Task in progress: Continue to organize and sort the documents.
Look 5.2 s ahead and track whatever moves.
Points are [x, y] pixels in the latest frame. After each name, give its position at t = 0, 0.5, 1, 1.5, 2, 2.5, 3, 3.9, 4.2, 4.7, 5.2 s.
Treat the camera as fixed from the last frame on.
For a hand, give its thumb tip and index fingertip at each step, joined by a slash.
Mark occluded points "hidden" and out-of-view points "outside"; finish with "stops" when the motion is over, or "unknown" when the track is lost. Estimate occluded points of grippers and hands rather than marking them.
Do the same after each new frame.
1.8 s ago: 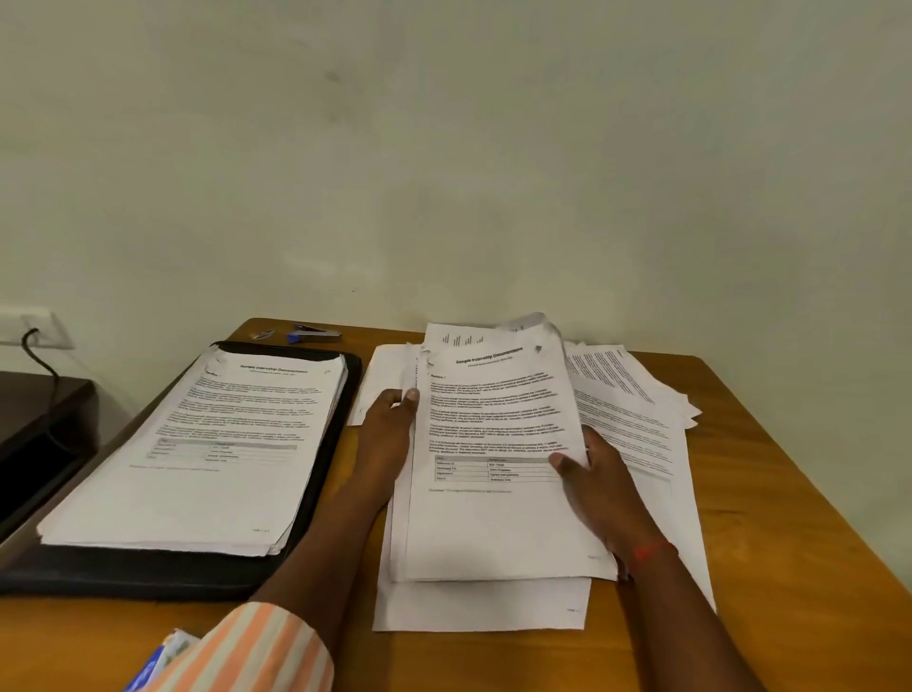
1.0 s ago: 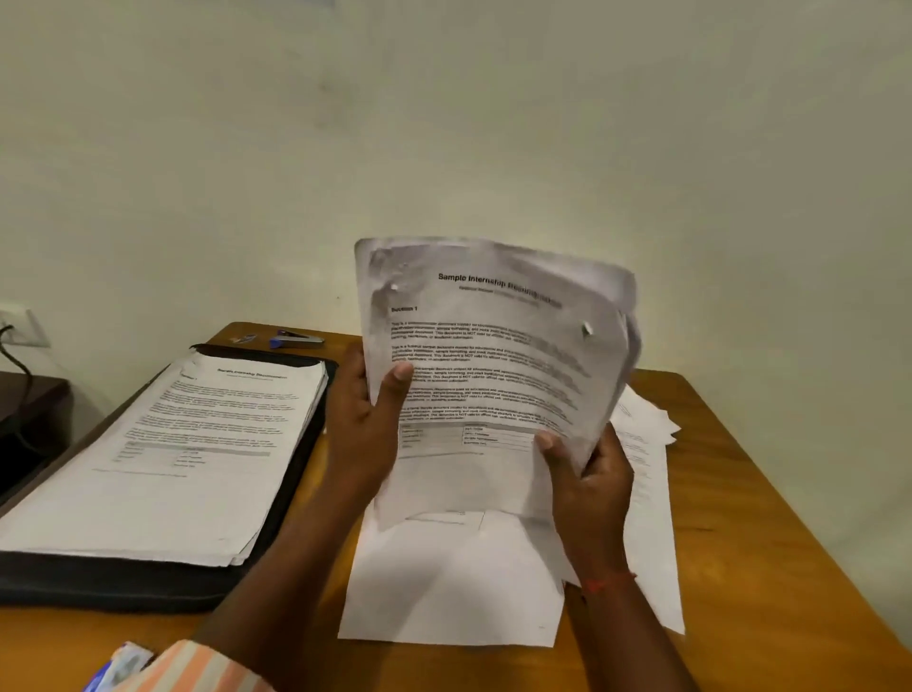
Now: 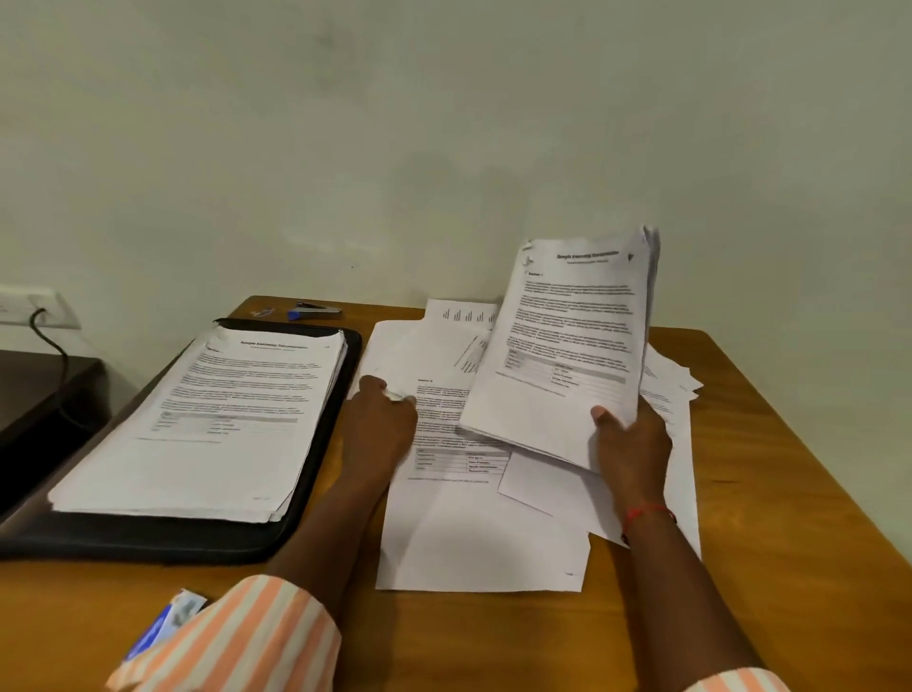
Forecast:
stack of printed documents with title page: [567, 350] [547, 370] [500, 381] [452, 390] [428, 373] [438, 388] [456, 404] [464, 409] [468, 403] [429, 374] [446, 369]
loose printed sheet: [673, 464] [673, 464] [673, 464] [614, 441] [519, 460] [490, 480] [472, 564] stops
loose printed sheet: hidden hidden hidden hidden hidden hidden hidden [501, 308] [511, 225] [530, 429] [508, 468]
left hand: [408, 397]/[385, 385] [423, 411]/[399, 395] [439, 374]/[425, 383] [404, 388]/[402, 367] [383, 377]/[371, 352] [390, 383]/[386, 363] [400, 392]/[401, 375] [405, 397]/[407, 382] [410, 395]/[412, 382] [414, 383]/[412, 361] [451, 392]/[446, 372]
right hand: [599, 408]/[616, 388] [582, 419]/[597, 399] [546, 429]/[547, 405] [555, 425]/[575, 428] [544, 407]/[569, 388] [547, 417]/[550, 418] [555, 405]/[560, 417] [550, 311]/[546, 312] [617, 197]/[605, 190] [568, 298]/[572, 307] [528, 338]/[533, 325]

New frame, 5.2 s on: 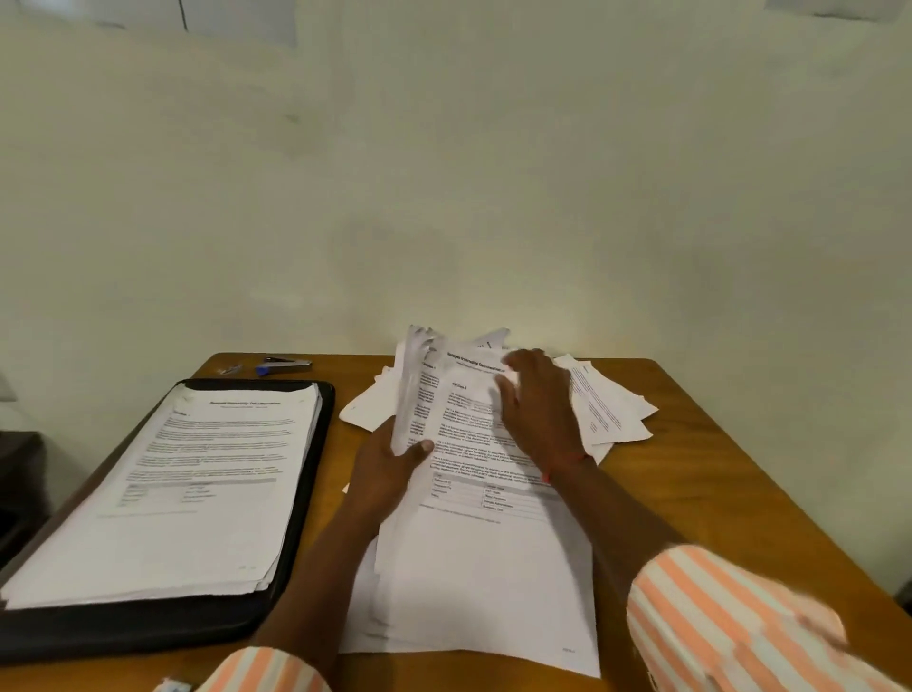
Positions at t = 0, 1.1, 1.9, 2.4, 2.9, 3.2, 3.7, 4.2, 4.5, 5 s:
stack of printed documents with title page: [425, 414] [355, 371] [496, 447] [487, 457] [490, 424] [488, 395] [504, 433] [500, 430] [498, 426] [500, 416]
loose printed sheet: [492, 507] [554, 428] hidden hidden hidden hidden hidden hidden hidden hidden
left hand: [432, 436]/[424, 416] [346, 398]/[335, 389] [441, 430]/[441, 412] [429, 434]/[412, 413] [422, 403]/[415, 386] [411, 383]/[401, 365] [446, 425]/[413, 408] [424, 420]/[412, 404] [443, 435]/[420, 413] [465, 467]/[436, 443]
right hand: [499, 378]/[503, 366] [620, 442]/[614, 440] [570, 445]/[566, 452] [544, 452]/[547, 439] [562, 414]/[560, 397] [561, 400]/[566, 381] [566, 444]/[574, 423] [560, 438]/[567, 413] [554, 442]/[564, 425] [527, 478]/[535, 455]

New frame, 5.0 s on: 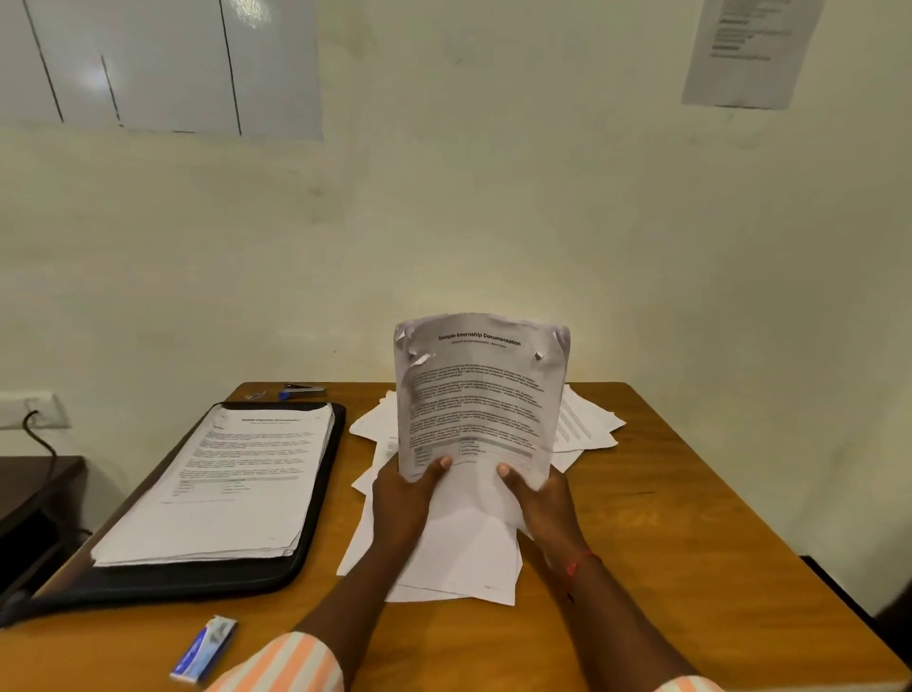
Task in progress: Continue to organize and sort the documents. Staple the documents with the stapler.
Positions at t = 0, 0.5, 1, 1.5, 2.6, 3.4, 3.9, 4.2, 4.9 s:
stack of printed documents with title page: [477, 417] [477, 412] [485, 453] [433, 518] [390, 518] [384, 508] stops
small blue and silver stapler: [301, 391] [301, 391] [301, 391] [301, 391] [301, 391] [302, 381] [337, 399] [331, 402] [325, 407]
left hand: [448, 454]/[428, 441] [447, 465]/[428, 450] [432, 452]/[434, 449] [368, 427]/[375, 433] [315, 433]/[315, 433] [314, 437]/[323, 439] [313, 427]/[313, 426] stops
right hand: [500, 465]/[507, 449] [502, 468]/[509, 450] [534, 413]/[536, 395] [472, 462]/[469, 451] [349, 393]/[357, 385] [317, 385]/[323, 379] [335, 410]/[335, 402] [330, 410]/[330, 394] [326, 419]/[330, 404]

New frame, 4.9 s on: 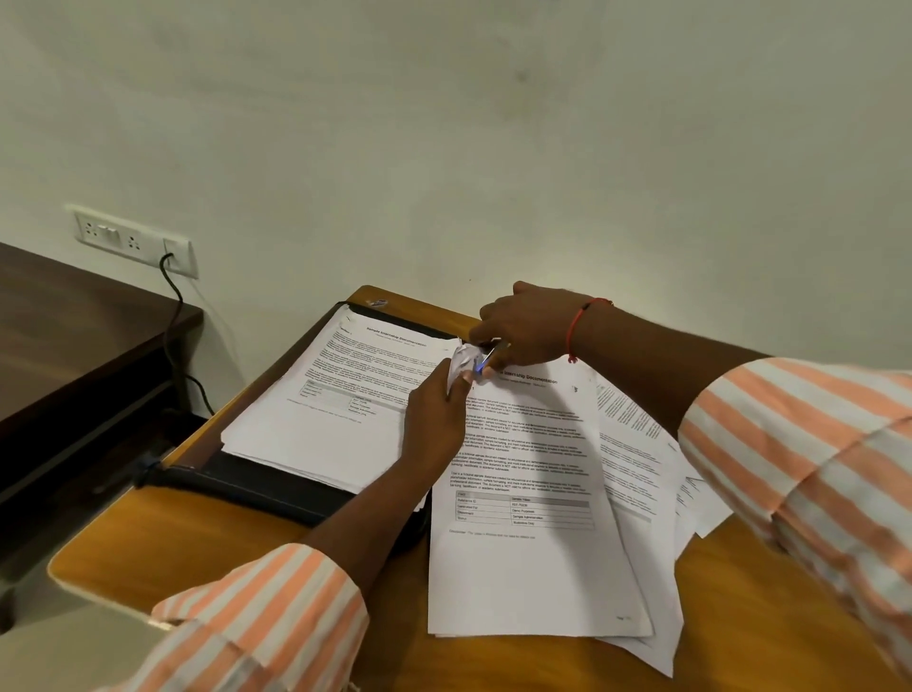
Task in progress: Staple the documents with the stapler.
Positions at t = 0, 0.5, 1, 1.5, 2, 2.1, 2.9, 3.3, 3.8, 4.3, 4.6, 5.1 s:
stack of printed documents with title page: [527, 488] [527, 491] [530, 486] [526, 484] [502, 476] [494, 472] [537, 473] [548, 440] [485, 409] [380, 394] [376, 401] [375, 400]
small blue and silver stapler: [487, 354] [485, 358] [492, 328] [468, 331] [436, 318] stops
left hand: [466, 368]/[459, 362] [468, 371]/[460, 365] [468, 367]/[462, 361] [451, 369]/[452, 373] [450, 376]/[453, 374] [449, 375]/[449, 373] [478, 360]/[473, 353] [499, 401]/[497, 404] [434, 375]/[423, 357] [326, 370]/[312, 354] [312, 373]/[305, 366] [302, 369]/[290, 374]
right hand: [478, 366]/[479, 347] [477, 360]/[490, 352] [486, 338]/[492, 328] [469, 344]/[476, 328] [455, 319]/[453, 316] [456, 317]/[454, 314] [586, 371]/[583, 392] [599, 447]/[591, 427] [538, 446]/[529, 427] [445, 412]/[442, 411] [441, 420]/[446, 409] [434, 422]/[439, 422]

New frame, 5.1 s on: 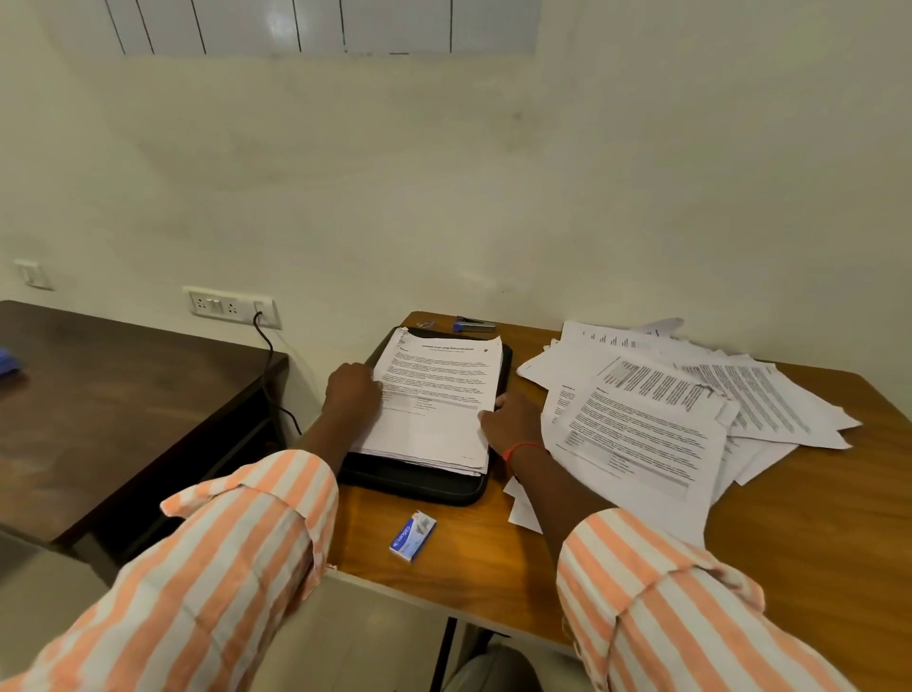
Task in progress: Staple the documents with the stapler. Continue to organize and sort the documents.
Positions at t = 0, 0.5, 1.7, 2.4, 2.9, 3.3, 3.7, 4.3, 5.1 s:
loose printed sheet: [627, 464] [629, 478] [667, 442] [672, 451] [680, 443] [667, 448] [662, 446] [661, 458] [661, 458]
loose printed sheet: [641, 381] [641, 381] [641, 381] [641, 381] [641, 381] [641, 381] [641, 381] [665, 367] [650, 388]
left hand: [373, 381]/[364, 387] [547, 394]/[537, 378] [597, 405]/[586, 394] [590, 412]/[568, 385] [589, 409]/[568, 370] [652, 451]/[627, 416] [642, 444]/[622, 412] [640, 442]/[618, 414] [563, 365]/[576, 371]
right hand: [483, 410]/[487, 411] [592, 408]/[597, 404] [683, 426]/[713, 414] [707, 414]/[735, 402] [704, 415]/[715, 416] [739, 421]/[763, 427] [718, 421]/[743, 415] [731, 416]/[740, 413] [659, 423]/[638, 414]

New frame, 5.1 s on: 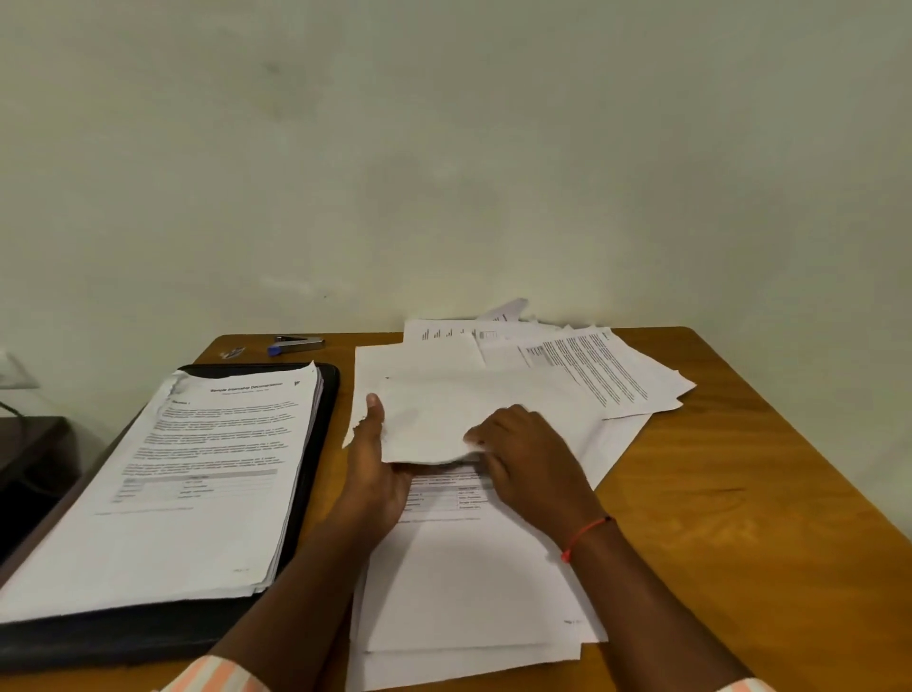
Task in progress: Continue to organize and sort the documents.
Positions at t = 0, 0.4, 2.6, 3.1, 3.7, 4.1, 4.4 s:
loose printed sheet: [477, 407] [512, 332] [478, 424] [537, 437] [647, 461] [500, 589] [495, 583]
loose printed sheet with torn corner: hidden [442, 403] [385, 409] [471, 397] [466, 475] [397, 435] [406, 415]
left hand: [375, 396]/[400, 393] [395, 403]/[405, 396] [419, 420]/[398, 367] [393, 365]/[396, 374] [393, 393]/[387, 384] [392, 439]/[391, 429] [386, 463]/[373, 432]
right hand: [492, 449]/[470, 439] [579, 383]/[590, 375] [542, 438]/[548, 418] unknown

